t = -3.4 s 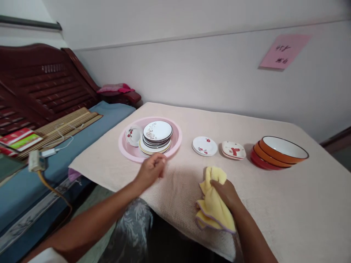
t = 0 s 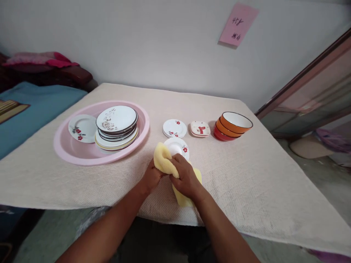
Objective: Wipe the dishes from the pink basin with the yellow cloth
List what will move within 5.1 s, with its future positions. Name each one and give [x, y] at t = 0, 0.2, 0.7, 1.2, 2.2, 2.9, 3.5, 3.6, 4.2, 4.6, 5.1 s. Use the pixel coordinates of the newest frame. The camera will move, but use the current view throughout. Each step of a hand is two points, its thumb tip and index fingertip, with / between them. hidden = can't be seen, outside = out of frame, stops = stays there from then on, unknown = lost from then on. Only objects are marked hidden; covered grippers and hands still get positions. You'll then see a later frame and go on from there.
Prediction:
yellow cloth: [171, 168] [172, 169] [172, 167] [174, 166] [170, 163] [168, 169] [172, 168] [180, 163] [167, 161] [184, 162] [185, 166]
small white plate with red flowers: [175, 152] [176, 152] [171, 153] [161, 152] [172, 153] [171, 152] [167, 151] [166, 152] [173, 154] [165, 154] [163, 153]
left hand: [173, 170]/[170, 161] [173, 169]/[171, 159] [169, 163]/[166, 151] [158, 161]/[158, 150] [166, 169]/[168, 159] [166, 167]/[165, 158] [161, 163]/[163, 149] [161, 164]/[162, 148] [166, 167]/[168, 159] [160, 164]/[163, 148] [158, 158]/[159, 150]
right hand: [173, 174]/[165, 168] [174, 175]/[166, 168] [171, 172]/[168, 166] [175, 171]/[169, 160] [170, 168]/[164, 152] [168, 173]/[161, 165] [176, 170]/[171, 165] [182, 164]/[179, 160] [167, 168]/[166, 150] [183, 158]/[184, 147] [186, 154]/[187, 150]

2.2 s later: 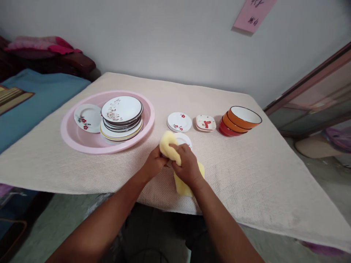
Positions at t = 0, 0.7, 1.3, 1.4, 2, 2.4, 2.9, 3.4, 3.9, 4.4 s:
yellow cloth: [175, 156] [172, 161] [176, 160] [184, 156] [172, 153] [188, 155] [190, 159] [176, 162] [195, 176] [194, 186]
small white plate with red flowers: [178, 145] [177, 144] [174, 143] [173, 144] [179, 146] [172, 146] [170, 145] [164, 138] [178, 156] [176, 163]
left hand: [171, 161]/[173, 152] [171, 159]/[170, 150] [167, 155]/[168, 141] [166, 156]/[168, 141] [171, 160]/[174, 152] [165, 156]/[168, 141] [164, 150]/[164, 143] [160, 145]/[158, 135] [169, 149]/[170, 147] [170, 151]/[171, 150]
right hand: [175, 160]/[170, 145] [172, 165]/[166, 157] [180, 163]/[176, 157] [187, 157]/[183, 153] [172, 160]/[172, 143] [188, 151]/[190, 140] [191, 147]/[192, 143] [175, 161]/[173, 155] [197, 145]/[190, 141] [186, 155]/[181, 146]

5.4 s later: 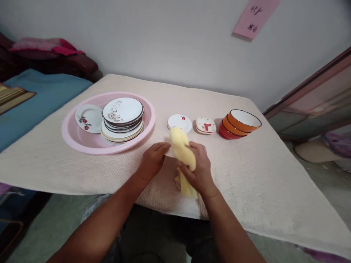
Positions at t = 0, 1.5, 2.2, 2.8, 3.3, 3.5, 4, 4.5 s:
yellow cloth: [185, 157] [190, 158] [192, 159] [184, 158] [186, 156] [173, 151] [171, 154] [174, 153]
small white plate with red flowers: [174, 151] [177, 151] [180, 150] [166, 149] [172, 150] [170, 147] [164, 139] [162, 144]
left hand: [164, 152]/[171, 147] [170, 154]/[173, 146] [169, 151]/[171, 144] [164, 150]/[167, 141] [177, 161]/[179, 154] [176, 162]/[177, 155] [165, 153]/[166, 141] [162, 154]/[165, 138]
right hand: [181, 161]/[185, 145] [189, 155]/[194, 148] [191, 152]/[197, 147] [184, 156]/[185, 145] [185, 155]/[188, 141] [175, 159]/[172, 140] [176, 163]/[170, 148] [176, 160]/[174, 143]

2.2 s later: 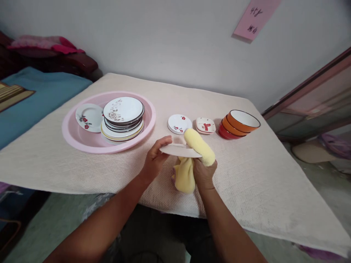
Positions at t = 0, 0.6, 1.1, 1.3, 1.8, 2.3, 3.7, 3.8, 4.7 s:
yellow cloth: [192, 159] [184, 157] [186, 156] [174, 151] [171, 153] [174, 152] [199, 173] stops
small white plate with red flowers: [180, 150] [166, 148] [173, 150] [170, 147] [165, 139] [162, 144] [171, 135] [172, 132] [181, 122]
left hand: [169, 151]/[171, 143] [165, 149]/[168, 140] [177, 160]/[179, 153] [176, 162]/[177, 154] [166, 153]/[166, 140] [163, 153]/[165, 138] [164, 140]/[161, 142] [166, 136]/[163, 138] [176, 125]/[173, 128]
right hand: [191, 152]/[197, 147] [184, 156]/[185, 144] [186, 154]/[188, 140] [176, 159]/[172, 139] [176, 163]/[170, 148] [176, 159]/[174, 143] [201, 151]/[201, 152] stops

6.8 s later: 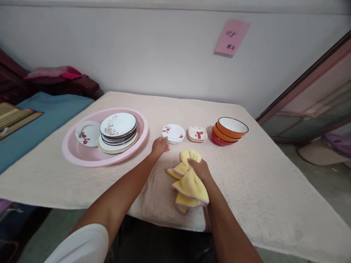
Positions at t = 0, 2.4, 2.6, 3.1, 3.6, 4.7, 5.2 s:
yellow cloth: [189, 183] [187, 182] [187, 181] [186, 182] [189, 183] [189, 173] [180, 170]
small white plate with red flowers: [89, 133] [90, 137] [89, 137] [48, 122] [166, 160] [165, 155] [162, 153]
left hand: [168, 137]/[167, 143] [87, 132]/[81, 129] [86, 132]/[83, 129] [36, 124]/[30, 118] [154, 155]/[157, 152] [155, 152]/[159, 152] [154, 152]/[157, 150]
right hand: [189, 159]/[189, 158] [185, 160]/[186, 159] [185, 160]/[186, 160] [186, 160]/[186, 158] [187, 159]/[187, 158] [200, 151]/[196, 150] [185, 152]/[184, 153]

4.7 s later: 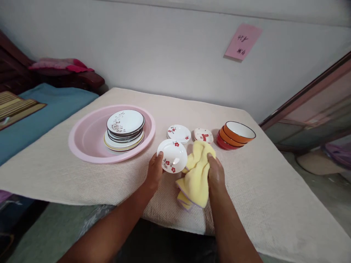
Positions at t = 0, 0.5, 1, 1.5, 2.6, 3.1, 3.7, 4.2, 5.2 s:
yellow cloth: [196, 175] [188, 171] [184, 170] [172, 161] [184, 165] [173, 163] [175, 167] [180, 165] [175, 168]
small white plate with red flowers: [172, 156] [169, 153] [167, 152] [167, 148] [175, 157] [175, 152] [167, 147] [170, 155] [171, 151]
left hand: [164, 152]/[167, 151] [162, 151]/[164, 150] [161, 152]/[164, 149] [163, 151]/[165, 147] [172, 159]/[175, 154] [172, 172]/[175, 159] [159, 152]/[167, 147] [160, 152]/[167, 148] [156, 149]/[169, 150]
right hand: [209, 154]/[204, 152] [194, 154]/[192, 154] [189, 155]/[186, 153] [170, 166]/[171, 155] [188, 157]/[189, 143] [171, 168]/[161, 154] [178, 171]/[169, 166] [185, 165]/[178, 155] [173, 173]/[165, 170]

